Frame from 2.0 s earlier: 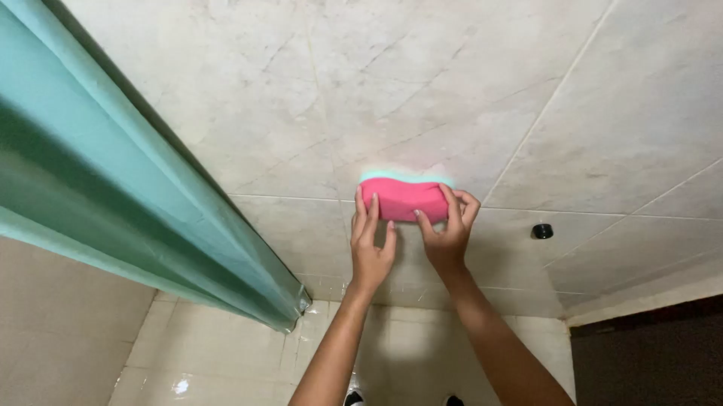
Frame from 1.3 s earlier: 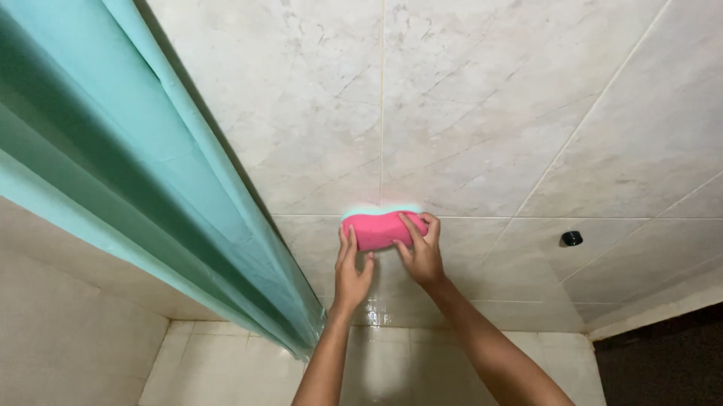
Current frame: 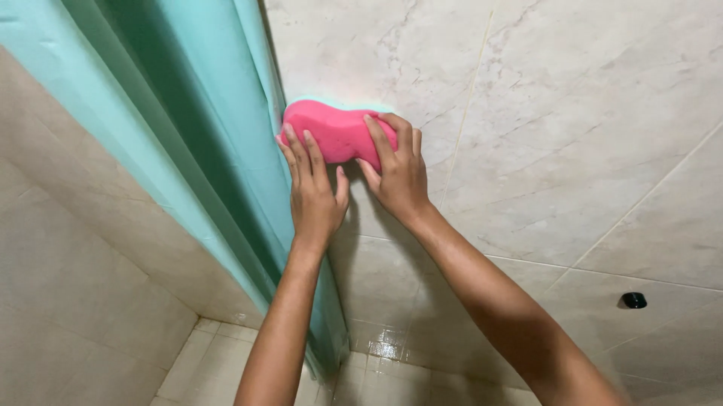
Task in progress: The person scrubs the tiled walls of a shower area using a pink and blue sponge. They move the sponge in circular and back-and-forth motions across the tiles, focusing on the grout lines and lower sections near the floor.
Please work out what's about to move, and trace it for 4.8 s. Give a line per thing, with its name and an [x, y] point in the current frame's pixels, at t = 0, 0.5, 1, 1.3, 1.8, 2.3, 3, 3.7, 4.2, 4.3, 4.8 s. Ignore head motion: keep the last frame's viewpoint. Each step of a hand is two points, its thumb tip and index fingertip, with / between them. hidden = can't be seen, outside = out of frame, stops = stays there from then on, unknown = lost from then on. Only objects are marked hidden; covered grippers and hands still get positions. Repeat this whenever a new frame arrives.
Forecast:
pink and blue sponge: [339, 131] [395, 251] [425, 268] [407, 249] [436, 284] [446, 275] [453, 284] [473, 316] [543, 295] [543, 309] [551, 297]
left hand: [341, 170]/[306, 130] [398, 285]/[371, 256] [409, 296]/[397, 263] [387, 276]/[378, 248] [427, 309]/[411, 276] [448, 305]/[419, 268] [429, 312]/[417, 279] [458, 341]/[440, 303] [520, 323]/[506, 283] [518, 336]/[506, 299] [538, 334]/[513, 287]
right hand: [360, 163]/[367, 115] [413, 278]/[412, 247] [441, 288]/[449, 262] [422, 276]/[434, 243] [453, 302]/[461, 282] [462, 297]/[469, 277] [475, 305]/[482, 288] [496, 330]/[498, 312] [572, 312]/[576, 289] [570, 326]/[570, 303] [578, 315]/[586, 289]

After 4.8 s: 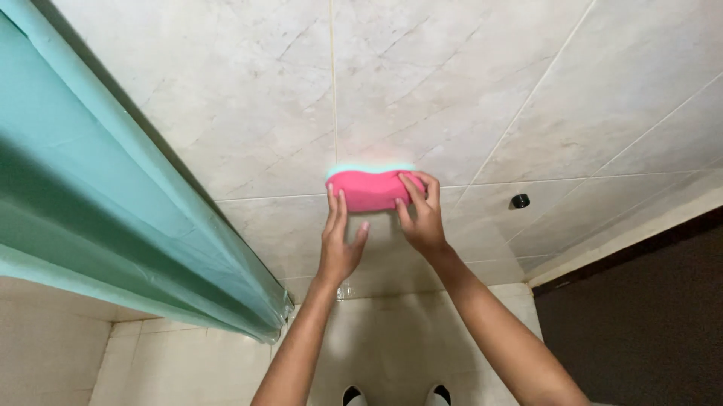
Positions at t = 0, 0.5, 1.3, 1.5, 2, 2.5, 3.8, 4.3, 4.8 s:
pink and blue sponge: [374, 188] [336, 76] [375, 113] [412, 83] [424, 77] [402, 61] [392, 63] [389, 76] [395, 49]
left hand: [367, 224]/[338, 186] [330, 112]/[276, 59] [360, 157]/[339, 106] [391, 118]/[381, 63] [423, 99]/[415, 37] [402, 83]/[391, 23] [389, 87]/[372, 28] [388, 104]/[369, 45] [378, 74]/[373, 13]
right hand: [399, 200]/[401, 174] [374, 95]/[381, 50] [390, 136]/[408, 95] [426, 109]/[456, 66] [427, 111]/[446, 62] [409, 96]/[421, 48] [396, 96]/[408, 48] [386, 109]/[399, 61] [407, 80]/[409, 37]

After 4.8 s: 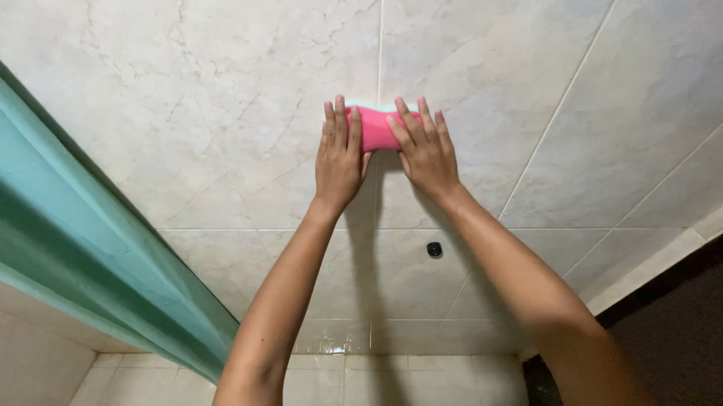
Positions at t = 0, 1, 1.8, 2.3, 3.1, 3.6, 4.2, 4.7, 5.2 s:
pink and blue sponge: [381, 127] [379, 177] [400, 191] [419, 246] [418, 257] [437, 295] [425, 296] [429, 331] [462, 371]
left hand: [372, 149]/[354, 106] [371, 196]/[362, 161] [385, 205]/[360, 178] [407, 257]/[386, 233] [403, 283]/[384, 251] [425, 321]/[404, 289] [413, 323]/[386, 291] [423, 354]/[396, 327] [446, 395]/[426, 365]
right hand: [400, 149]/[388, 116] [398, 197]/[386, 168] [410, 212]/[428, 184] [431, 261]/[441, 237] [435, 272]/[447, 249] [450, 305]/[458, 284] [442, 308]/[445, 285] [452, 340]/[450, 318] [495, 391]/[492, 362]

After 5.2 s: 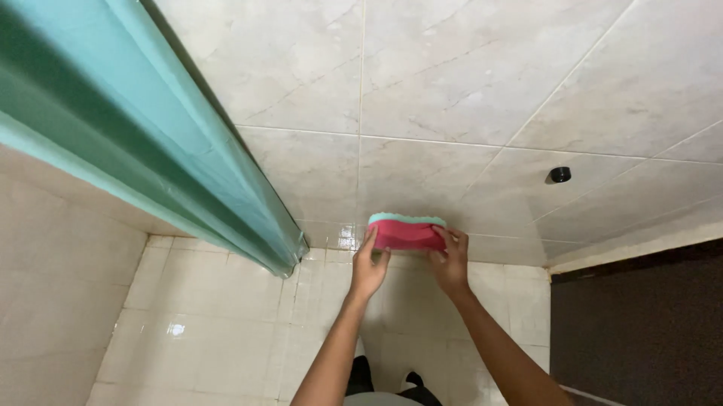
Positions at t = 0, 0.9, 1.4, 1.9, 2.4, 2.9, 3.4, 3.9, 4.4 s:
pink and blue sponge: [407, 232] [446, 212] [453, 209] [378, 197] [277, 195] [228, 189] [239, 146] [256, 83] [280, 69]
left hand: [388, 249]/[375, 225] [426, 238]/[405, 209] [435, 238]/[410, 212] [361, 224]/[337, 201] [257, 225]/[229, 200] [206, 219]/[177, 194] [219, 172]/[188, 147] [236, 110]/[213, 79] [258, 93]/[239, 52]
right hand: [431, 251]/[435, 228] [469, 227]/[486, 203] [478, 219]/[493, 190] [407, 206]/[418, 176] [309, 204]/[317, 177] [264, 197]/[273, 170] [272, 160]/[282, 126] [278, 99]/[294, 70] [296, 95]/[322, 66]

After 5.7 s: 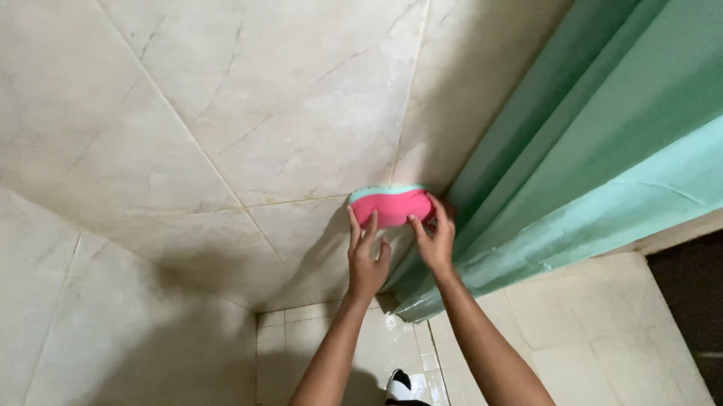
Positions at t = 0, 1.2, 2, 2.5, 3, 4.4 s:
pink and blue sponge: [391, 206] [279, 186] [223, 190] [190, 202] [105, 178] [157, 217]
left hand: [383, 239]/[375, 209] [262, 230]/[244, 193] [209, 226]/[193, 195] [184, 234]/[166, 208] [99, 212]/[57, 183] [149, 238]/[140, 224]
right hand: [410, 215]/[427, 193] [310, 195]/[323, 168] [251, 200]/[259, 173] [203, 215]/[211, 186] [134, 195]/[141, 161] [176, 225]/[171, 202]

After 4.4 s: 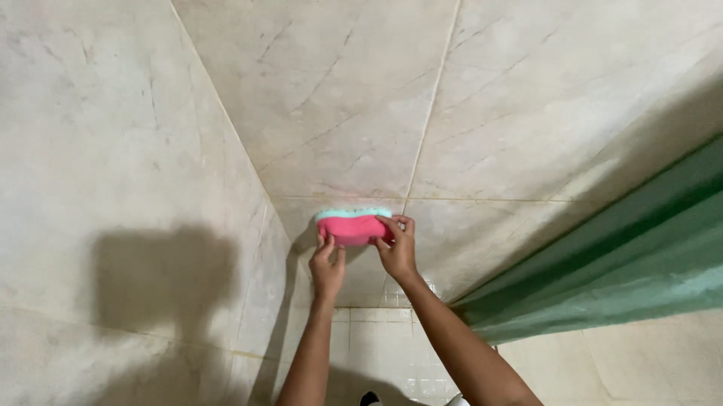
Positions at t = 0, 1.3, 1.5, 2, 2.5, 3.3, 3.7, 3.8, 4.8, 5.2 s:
pink and blue sponge: [355, 227] [445, 229] [460, 226] [500, 258] [565, 240] [660, 229] [612, 256] [623, 250] outside outside
left hand: [340, 245]/[331, 230] [435, 262]/[423, 228] [450, 261]/[434, 227] [490, 290]/[479, 259] [554, 277]/[546, 243] [646, 268]/[640, 233] [598, 284]/[587, 256] [615, 282]/[603, 251] outside outside
right hand: [377, 238]/[377, 216] [467, 242]/[481, 220] [479, 242]/[501, 214] [510, 269]/[529, 246] [576, 257]/[603, 232] [669, 242]/[704, 219] [623, 264]/[640, 242] [634, 259]/[652, 237] outside outside

